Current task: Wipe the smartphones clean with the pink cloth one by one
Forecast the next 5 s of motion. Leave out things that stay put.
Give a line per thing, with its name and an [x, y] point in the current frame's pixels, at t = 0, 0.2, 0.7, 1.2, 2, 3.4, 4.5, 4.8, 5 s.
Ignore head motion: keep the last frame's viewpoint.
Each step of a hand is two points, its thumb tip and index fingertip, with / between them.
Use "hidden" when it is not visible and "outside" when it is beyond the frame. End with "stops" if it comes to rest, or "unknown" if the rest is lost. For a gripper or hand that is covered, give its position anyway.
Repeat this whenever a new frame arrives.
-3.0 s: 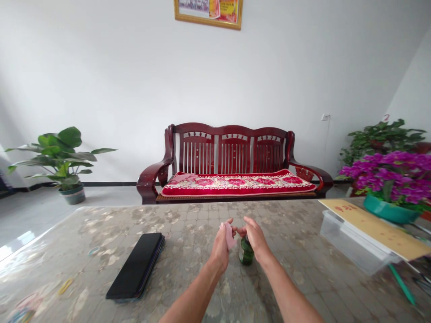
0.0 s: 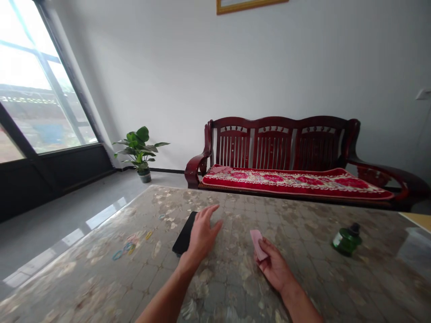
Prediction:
pink cloth: [259, 244] [257, 245] [256, 243] [258, 241] [267, 234] [269, 233] [258, 223] [258, 231] [257, 226]
black smartphone: [187, 232] [187, 232] [194, 231] [212, 236] [243, 245] [253, 251] [254, 243] stops
left hand: [221, 222]/[220, 208] [202, 225]/[196, 209] [198, 233]/[194, 219] unknown
right hand: [258, 241]/[258, 240] [258, 240]/[258, 240] [257, 239]/[256, 238] [259, 238]/[259, 237] [269, 230]/[266, 232] [270, 233]/[270, 233] [260, 225]/[257, 227] [261, 231]/[256, 234] [259, 226]/[255, 230]

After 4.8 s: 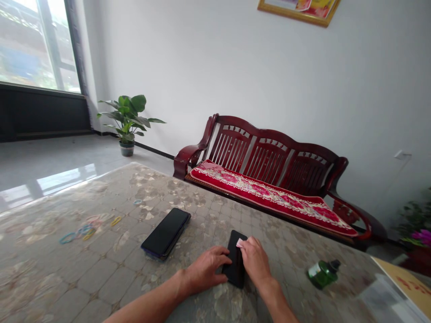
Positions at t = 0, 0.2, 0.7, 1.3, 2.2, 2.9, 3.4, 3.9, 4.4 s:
pink cloth: [240, 243] [240, 238] [238, 237] [233, 233] [233, 238] [237, 238] [241, 244] [240, 248] [237, 248]
right hand: [244, 244]/[237, 246] [243, 239]/[237, 241] [241, 238]/[236, 241] [236, 235]/[231, 237] [237, 240]/[231, 242] [240, 240]/[236, 242] [244, 244]/[240, 248] [244, 248]/[239, 252] [241, 248]/[237, 253]

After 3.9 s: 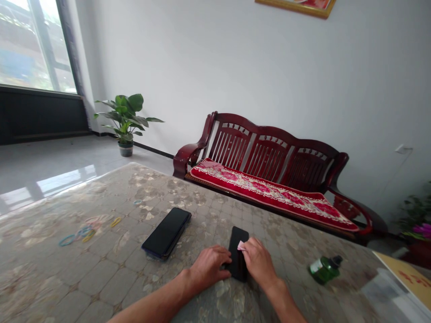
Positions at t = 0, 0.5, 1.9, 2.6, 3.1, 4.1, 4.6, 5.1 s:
pink cloth: [241, 246] [239, 246] [233, 234] [236, 249] [239, 250] [235, 244] [233, 237] [240, 239]
right hand: [245, 246]/[241, 250] [243, 246]/[238, 251] [238, 236]/[233, 240] [241, 250]/[236, 256] [243, 249]/[239, 255] [240, 245]/[234, 249] [237, 238]/[231, 242] [244, 241]/[238, 245]

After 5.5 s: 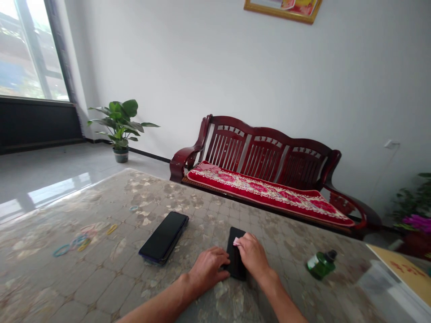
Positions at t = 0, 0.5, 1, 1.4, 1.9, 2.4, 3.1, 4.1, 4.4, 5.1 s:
pink cloth: [236, 241] [236, 245] [234, 260] [236, 261] [237, 262] [238, 260] [248, 253] [247, 243] [237, 244] [231, 241]
left hand: [226, 274]/[231, 267] [226, 274]/[231, 267] [227, 273]/[232, 267] [223, 261]/[229, 258] [235, 244]/[251, 243] [223, 249]/[238, 235] [216, 268]/[220, 245] stops
right hand: [240, 243]/[236, 248] [240, 247]/[235, 252] [240, 262]/[233, 267] [242, 265]/[234, 266] [243, 267]/[235, 267] [244, 265]/[236, 265] [251, 258]/[244, 256] [251, 246]/[243, 246] [243, 246]/[236, 247] [236, 244]/[229, 245]

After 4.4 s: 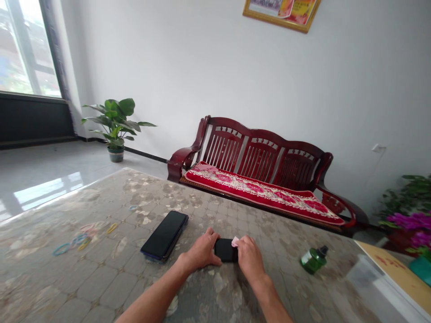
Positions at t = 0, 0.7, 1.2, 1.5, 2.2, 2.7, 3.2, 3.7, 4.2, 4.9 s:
pink cloth: [235, 241] [230, 239] [219, 247] [238, 247] [243, 242] [246, 241] [247, 248] [248, 250] [230, 241] [241, 244]
right hand: [241, 244]/[234, 245] [234, 241]/[227, 243] [225, 250]/[217, 254] [242, 251]/[234, 252] [247, 244]/[240, 245] [249, 244]/[243, 244] [249, 252]/[241, 252] [252, 253]/[244, 253] [235, 245]/[228, 246] [246, 246]/[238, 246]

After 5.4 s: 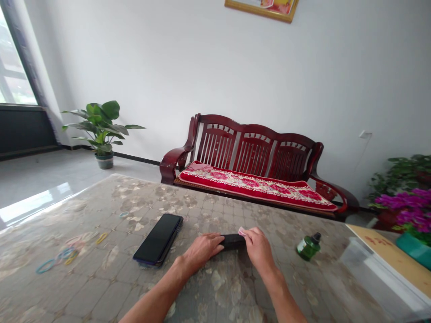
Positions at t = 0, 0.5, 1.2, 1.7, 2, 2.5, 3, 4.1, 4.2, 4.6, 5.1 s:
pink cloth: [242, 231] [233, 229] [224, 232] [249, 223] [248, 225] [247, 227] [244, 218] [241, 214] [238, 214] [221, 218] [225, 230]
black smartphone: [230, 241] [228, 240] [227, 239] [229, 237] [231, 236] [241, 232] [236, 227] [231, 231] [230, 231] [219, 232] [217, 241]
right hand: [246, 234]/[238, 232] [237, 234]/[230, 232] [229, 235]/[222, 233] [251, 224]/[245, 224] [250, 225]/[246, 231] [248, 227]/[244, 233] [248, 222]/[240, 217] [245, 217]/[239, 216] [243, 217]/[236, 214] [227, 223]/[219, 218] [228, 234]/[220, 234]

